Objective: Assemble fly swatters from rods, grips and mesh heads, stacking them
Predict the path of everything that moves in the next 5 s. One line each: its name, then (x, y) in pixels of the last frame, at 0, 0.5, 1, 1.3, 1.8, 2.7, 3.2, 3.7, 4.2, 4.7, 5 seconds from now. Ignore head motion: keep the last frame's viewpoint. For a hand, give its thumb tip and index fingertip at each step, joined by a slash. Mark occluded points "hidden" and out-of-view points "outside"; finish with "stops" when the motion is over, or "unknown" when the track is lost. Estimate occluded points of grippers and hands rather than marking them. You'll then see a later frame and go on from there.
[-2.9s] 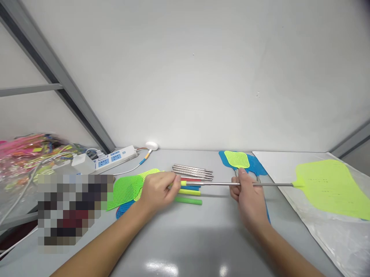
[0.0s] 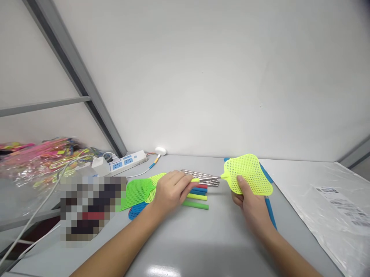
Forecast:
yellow fly swatter: (225, 177) (214, 156) (257, 158) (268, 179) (263, 178) (263, 179) (259, 183) stops
green handle grip: (195, 205) (195, 205) (195, 205) (195, 205) (195, 205) (195, 205) (195, 205) (195, 205) (200, 214) (208, 199) (197, 187)
telescopic metal rod: hidden hidden hidden hidden hidden hidden hidden hidden (200, 175) (217, 161) (238, 181)
left hand: (193, 183)/(193, 181) (200, 180)/(201, 188) (261, 172)/(252, 179) (271, 193)/(265, 201) (275, 193)/(262, 193) (273, 194)/(261, 193) (247, 199)/(239, 202) (195, 200)/(190, 200) (199, 220)/(194, 214) (204, 205)/(203, 202) (195, 191)/(196, 190)
right hand: (239, 177)/(238, 186) (220, 192)/(217, 188) (314, 174)/(292, 184) (349, 168)/(321, 179) (325, 162)/(306, 175) (312, 161)/(298, 175) (302, 162)/(290, 176) (214, 181)/(213, 185) (207, 175)/(208, 178) (227, 165)/(230, 169) (249, 185)/(250, 187)

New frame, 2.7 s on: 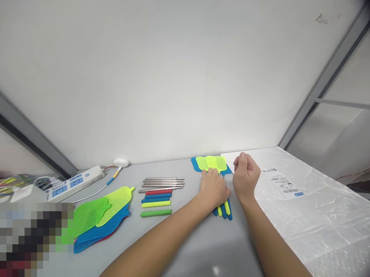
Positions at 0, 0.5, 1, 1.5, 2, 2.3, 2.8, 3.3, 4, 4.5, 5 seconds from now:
green handle grip: (156, 213) (156, 213) (156, 213) (161, 225) (166, 207) (151, 198) (148, 203) (148, 207) (132, 223) (132, 226) (132, 229)
telescopic metal rod: hidden hidden hidden (165, 182) (175, 166) (194, 182) (183, 201) (185, 200) (172, 216) (167, 221) (167, 222)
left hand: (228, 186)/(220, 187) (202, 198)/(196, 202) (152, 212)/(148, 213) (159, 232)/(154, 227) (159, 215)/(161, 212) (147, 204)/(150, 202) (145, 205)/(144, 206) (145, 207)/(144, 210) (112, 192)/(147, 201) (110, 202)/(149, 210) (107, 207)/(147, 216)
right hand: (243, 153)/(236, 167) (237, 155)/(231, 168) (175, 186)/(175, 190) (171, 181)/(173, 184) (183, 169)/(188, 171) (201, 184)/(204, 186) (195, 198)/(197, 198) (195, 199)/(197, 198) (178, 217)/(177, 218) (171, 222)/(170, 224) (168, 224)/(169, 226)

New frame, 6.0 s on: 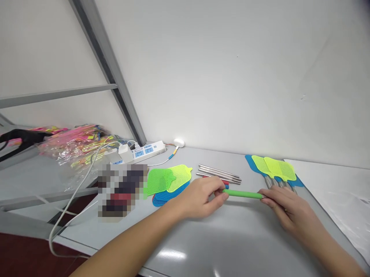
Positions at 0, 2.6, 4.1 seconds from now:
telescopic metal rod: (263, 196) (238, 188) (239, 194)
green mesh swatter head: (159, 181) hidden (280, 177)
left hand: (226, 197)/(221, 199) (231, 196)/(231, 208) (235, 198)/(231, 212)

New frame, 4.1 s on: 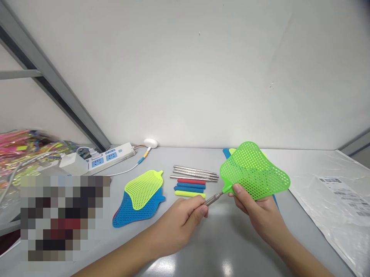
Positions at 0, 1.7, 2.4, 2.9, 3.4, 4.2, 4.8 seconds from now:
green handle grip: hidden (156, 272) (149, 265) hidden hidden (128, 166) (136, 182)
telescopic metal rod: (212, 199) (203, 222) (225, 205) (236, 202) (247, 184) (275, 177) (293, 177)
green mesh swatter head: (253, 172) (245, 183) (296, 164) (347, 170) outside hidden hidden
left hand: (207, 206)/(204, 222) (211, 214)/(200, 235) (212, 223)/(197, 244) (203, 223)/(187, 238) (195, 197)/(184, 201) (169, 171)/(157, 173) (181, 182)/(173, 183)
right hand: (234, 185)/(233, 196) (212, 204)/(212, 207) (225, 196)/(235, 214) (235, 185)/(247, 205) (251, 172)/(258, 193) (289, 163)/(303, 187) (279, 162)/(282, 183)

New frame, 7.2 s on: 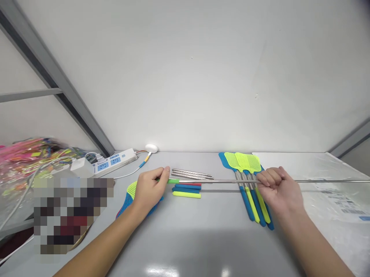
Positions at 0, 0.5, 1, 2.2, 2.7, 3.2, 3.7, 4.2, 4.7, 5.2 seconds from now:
green handle grip: (166, 181) (181, 191) (198, 205) (162, 175) (173, 185) (169, 183) (156, 172) (166, 180) (176, 189) (188, 197)
telescopic metal rod: (271, 182) (265, 184) (270, 185) (228, 177) (227, 183) (219, 186) (202, 167) (201, 176) (200, 185) (211, 189)
green mesh swatter head: hidden (350, 177) (344, 163) (305, 178) (289, 180) (285, 188) (267, 162) (253, 172) (242, 180) (252, 179)
left hand: (171, 171)/(160, 187) (184, 184)/(184, 191) (205, 207)/(205, 203) (162, 169)/(151, 181) (173, 178)/(160, 190) (171, 174)/(159, 188) (157, 164)/(148, 179) (168, 172)/(159, 187) (177, 183)/(165, 198) (190, 198)/(192, 201)
right hand: (275, 167)/(282, 179) (252, 171)/(254, 178) (231, 174)/(221, 175) (280, 162)/(279, 167) (265, 164)/(241, 163) (234, 173)/(215, 175) (275, 161)/(267, 155) (253, 171)/(248, 180) (240, 178)/(239, 200) (223, 187)/(221, 187)

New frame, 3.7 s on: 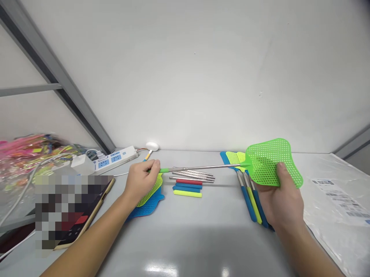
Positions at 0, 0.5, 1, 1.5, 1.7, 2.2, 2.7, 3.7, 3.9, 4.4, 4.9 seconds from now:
green handle grip: (157, 171) (167, 179) (177, 188) (190, 196) (207, 221) (269, 218) (274, 211) (267, 209) (265, 208) stops
telescopic metal rod: (204, 167) (204, 176) (202, 185) (213, 189) (227, 205) (264, 180) (263, 182) (254, 182) stops
green mesh swatter head: (272, 163) (257, 173) (246, 181) (257, 180) (266, 178) (259, 150) (254, 156) (247, 158) (245, 159) stops
left hand: (158, 162)/(149, 177) (169, 171)/(160, 186) (178, 182)/(166, 197) (191, 198)/(193, 201) (206, 224)/(202, 228) (192, 201)/(187, 210) (191, 200)/(188, 208) (190, 197)/(183, 205) (190, 197)/(185, 205) (188, 195)/(185, 203) (188, 193)/(182, 201)
right hand: (281, 162)/(272, 156) (257, 172)/(251, 181) (244, 179)/(242, 201) (225, 187)/(223, 188) (213, 197)/(217, 207) (250, 171)/(257, 178) (256, 170)/(260, 176) (250, 172)/(253, 176) (249, 171)/(253, 174) (258, 172)/(259, 175) (252, 173)/(254, 179)

